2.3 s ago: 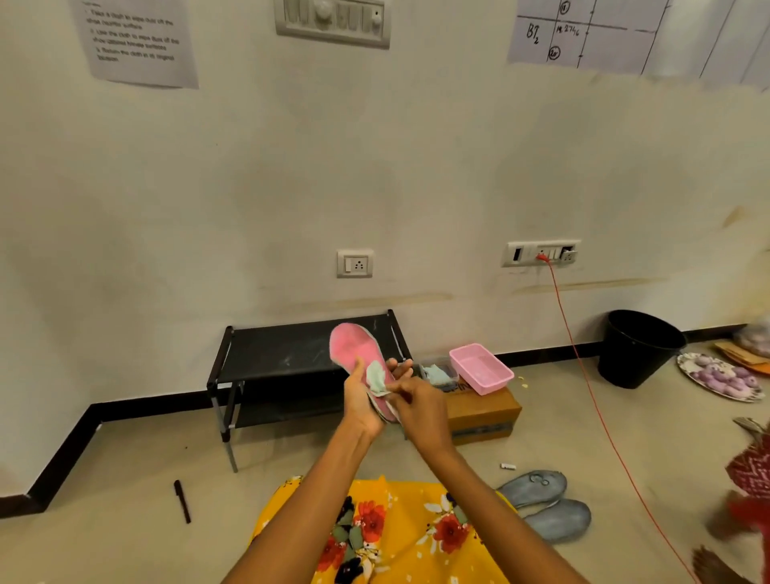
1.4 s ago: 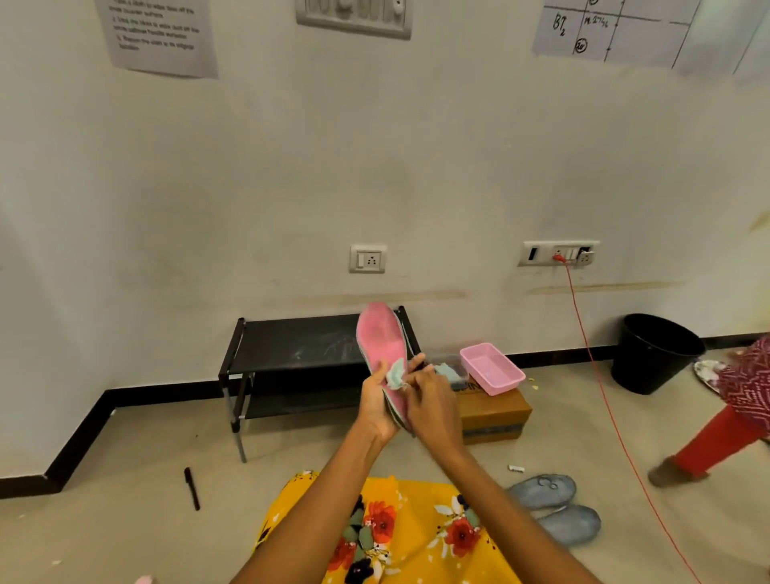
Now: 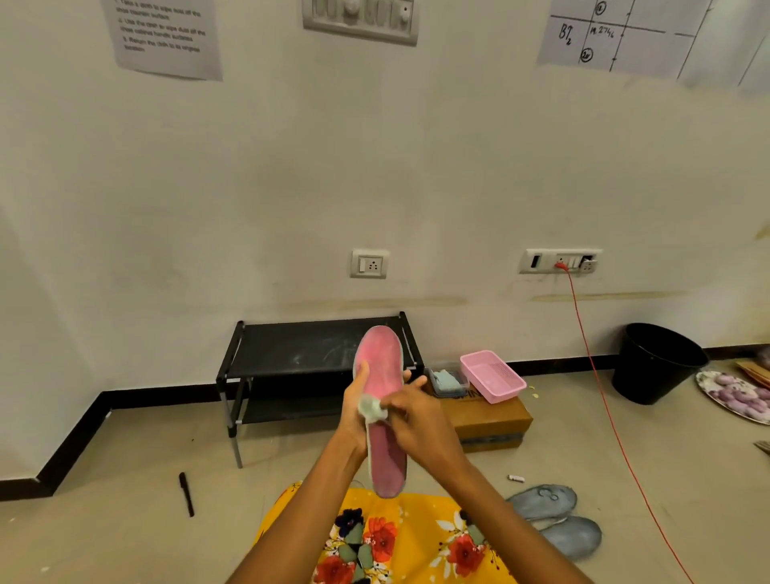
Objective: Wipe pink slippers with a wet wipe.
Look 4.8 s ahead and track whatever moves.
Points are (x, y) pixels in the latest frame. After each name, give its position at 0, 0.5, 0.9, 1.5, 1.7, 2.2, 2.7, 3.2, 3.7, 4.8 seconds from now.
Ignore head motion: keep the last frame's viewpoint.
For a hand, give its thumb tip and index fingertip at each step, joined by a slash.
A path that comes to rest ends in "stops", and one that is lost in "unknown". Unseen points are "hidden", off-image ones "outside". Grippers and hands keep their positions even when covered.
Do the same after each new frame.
pink slipper insole: (384, 403) (385, 420) (384, 409) (381, 423) (391, 412) (379, 381) (370, 365) (370, 369) (380, 364) (430, 345)
white wet wipe: (372, 408) (373, 407) (375, 403) (372, 408) (388, 353) (376, 391) (367, 406) (391, 380) (397, 364) (423, 369)
left hand: (370, 362)/(411, 379) (391, 366)/(415, 375) (381, 369)/(410, 375) (363, 368)/(399, 380) (377, 362)/(404, 370) (355, 347)/(392, 351) (367, 367)/(394, 375) (364, 364)/(397, 369) (376, 360)/(407, 369) (428, 344)/(450, 351)
right hand: (386, 405)/(376, 400) (388, 406)/(384, 404) (380, 408)/(381, 414) (379, 398)/(380, 414) (397, 356)/(392, 361) (381, 397)/(381, 397) (374, 413)/(376, 414) (397, 397)/(397, 389) (406, 380)/(403, 373) (427, 375)/(427, 372)

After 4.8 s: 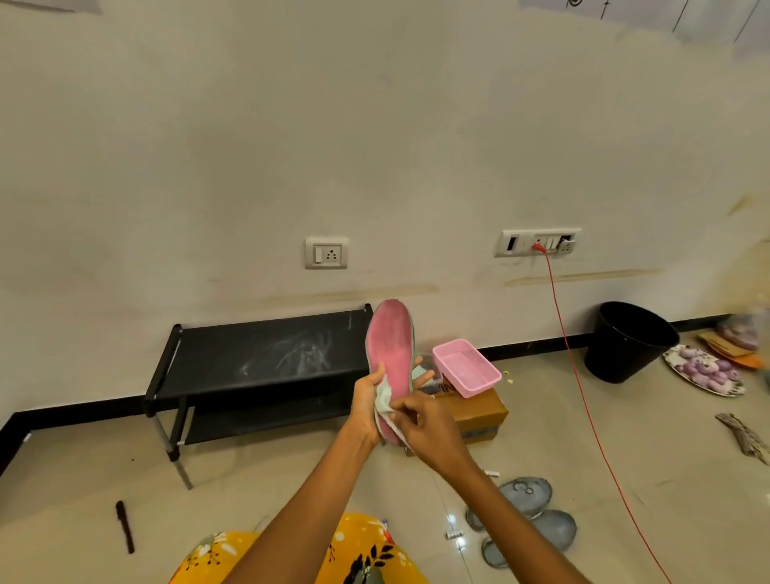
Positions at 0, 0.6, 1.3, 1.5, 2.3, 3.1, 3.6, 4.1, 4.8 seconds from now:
pink slipper insole: (392, 367) (416, 373) (448, 472) (446, 532) (444, 565) (444, 565) hidden hidden hidden
pink slipper insole: hidden hidden outside outside outside (518, 483) (470, 558) outside (391, 579)
white wet wipe: (384, 400) (430, 382) (457, 475) (456, 542) outside (509, 408) (423, 405) (416, 352) (385, 347)
left hand: (390, 363)/(417, 368) (416, 369)/(432, 377) (454, 468)/(455, 466) (437, 526)/(448, 519) outside (490, 416)/(508, 420) (412, 377)/(462, 396) (383, 369)/(434, 384) (341, 354)/(400, 369)
right hand: (389, 408)/(389, 402) (434, 396)/(432, 393) (455, 485)/(451, 482) (452, 551)/(450, 548) outside (521, 423)/(518, 419) (431, 413)/(429, 404) (432, 363)/(428, 354) (406, 368)/(400, 357)

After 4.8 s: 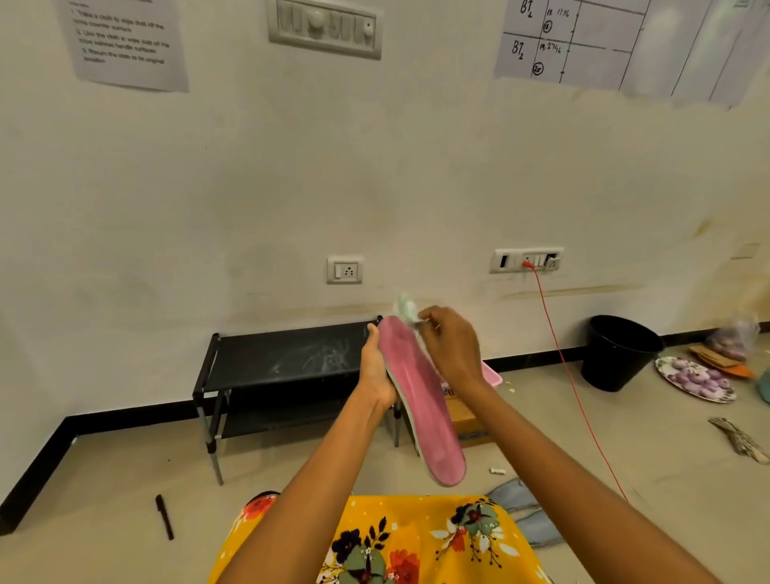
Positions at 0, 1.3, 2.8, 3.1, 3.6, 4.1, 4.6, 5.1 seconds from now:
pink slipper insole: (422, 400) (438, 415) (404, 390) (404, 394) (391, 382) (374, 343) (383, 365) (387, 371)
white wet wipe: (407, 311) (389, 316) (396, 344) (397, 349) (399, 347) (366, 349) (393, 351) (387, 306)
left hand: (374, 320)/(417, 331) (383, 320)/(419, 324) (350, 324)/(379, 318) (351, 322)/(383, 314) (340, 313)/(380, 312) (356, 318)/(400, 334) (355, 326)/(406, 342) (367, 326)/(403, 335)
right hand: (422, 324)/(417, 318) (398, 326)/(398, 325) (401, 347)/(401, 348) (400, 356)/(403, 366) (400, 352)/(402, 362) (381, 347)/(380, 348) (409, 345)/(405, 338) (397, 322)/(392, 315)

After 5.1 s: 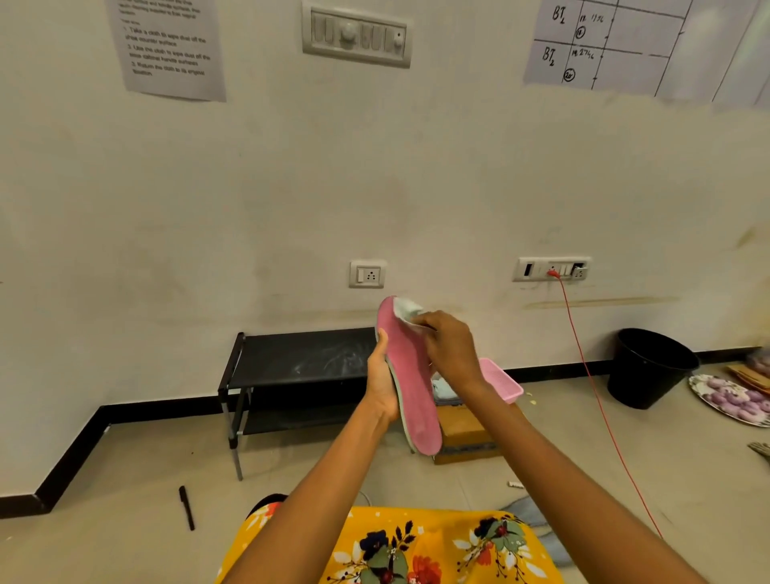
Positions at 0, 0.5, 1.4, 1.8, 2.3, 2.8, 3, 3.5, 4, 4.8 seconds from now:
pink slipper insole: (409, 376) (388, 383) (384, 371) (370, 359) (364, 331) (362, 328) (360, 327) (356, 335) (359, 319) (360, 321)
white wet wipe: (409, 312) (374, 368) (388, 348) (389, 367) (374, 355) (372, 341) (368, 348) (373, 366) (373, 348) (392, 357)
left hand: (388, 331)/(424, 341) (361, 333)/(407, 350) (358, 332)/(401, 343) (348, 322)/(395, 333) (355, 319)/(395, 338) (353, 318)/(391, 328) (349, 315)/(390, 330) (343, 321)/(381, 334) (355, 322)/(391, 335) (359, 326)/(390, 340)
right hand: (419, 328)/(413, 321) (387, 387)/(380, 370) (388, 351)/(389, 354) (385, 374)/(389, 374) (379, 357)/(378, 360) (373, 344)/(377, 343) (369, 354)/(374, 356) (372, 371)/(378, 373) (373, 357)/(377, 349) (394, 358)/(397, 357)

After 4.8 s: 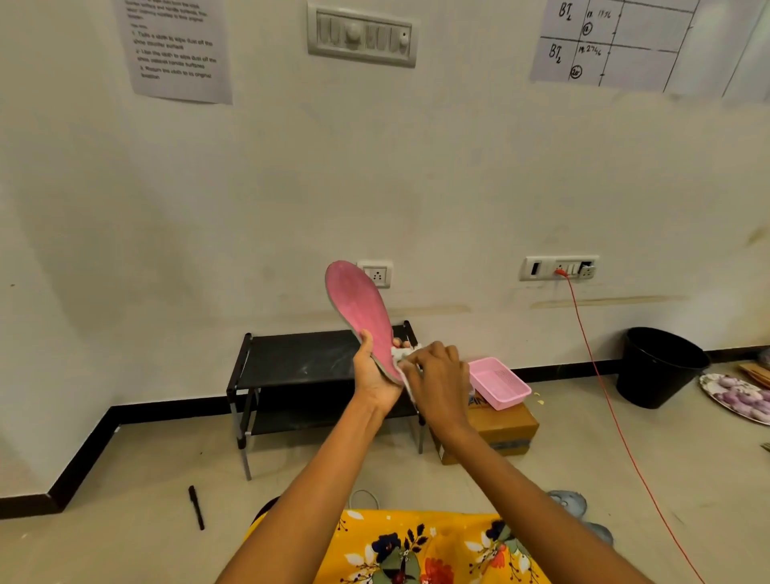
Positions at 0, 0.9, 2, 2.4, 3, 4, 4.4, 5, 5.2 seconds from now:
pink slipper insole: (369, 321) (388, 329) (380, 337) (386, 317) (389, 327) (399, 367) (407, 379) (402, 395) (409, 387)
white wet wipe: (402, 358) (407, 356) (387, 380) (392, 350) (412, 337) (402, 349) (406, 349) (394, 356) (396, 344)
left hand: (369, 326)/(400, 341) (386, 331)/(423, 345) (379, 338)/(411, 347) (383, 322)/(414, 327) (385, 326)/(416, 331) (367, 330)/(418, 341) (386, 337)/(419, 344) (371, 334)/(420, 350) (380, 325)/(428, 341)
right hand: (404, 358)/(407, 357) (408, 355)/(411, 355) (388, 378)/(387, 377) (390, 355)/(391, 351) (412, 332)/(412, 336) (404, 340)/(405, 347) (408, 339)/(414, 346) (393, 358)/(391, 355) (398, 338)/(398, 342)

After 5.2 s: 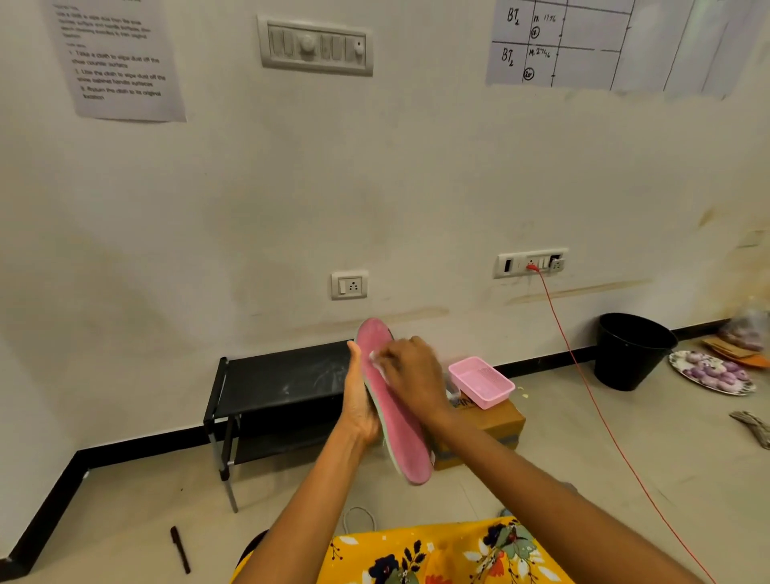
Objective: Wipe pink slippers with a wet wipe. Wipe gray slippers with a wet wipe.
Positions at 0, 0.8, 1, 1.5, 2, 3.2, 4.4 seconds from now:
pink slipper insole: (392, 402) (411, 412) (410, 398) (415, 381) (451, 370) outside outside
white wet wipe: (375, 359) (411, 340) (407, 368) (416, 376) (465, 376) outside (548, 519)
left hand: (357, 341)/(408, 352) (388, 347)/(426, 354) (386, 334)/(429, 351) (385, 331)/(432, 339) (420, 323)/(463, 329) (483, 548)/(460, 542) (508, 512)/(509, 505)
right hand: (377, 352)/(378, 355) (416, 327)/(413, 329) (409, 369)/(407, 371) (422, 371)/(422, 374) (460, 364)/(462, 367) outside (550, 518)/(553, 525)

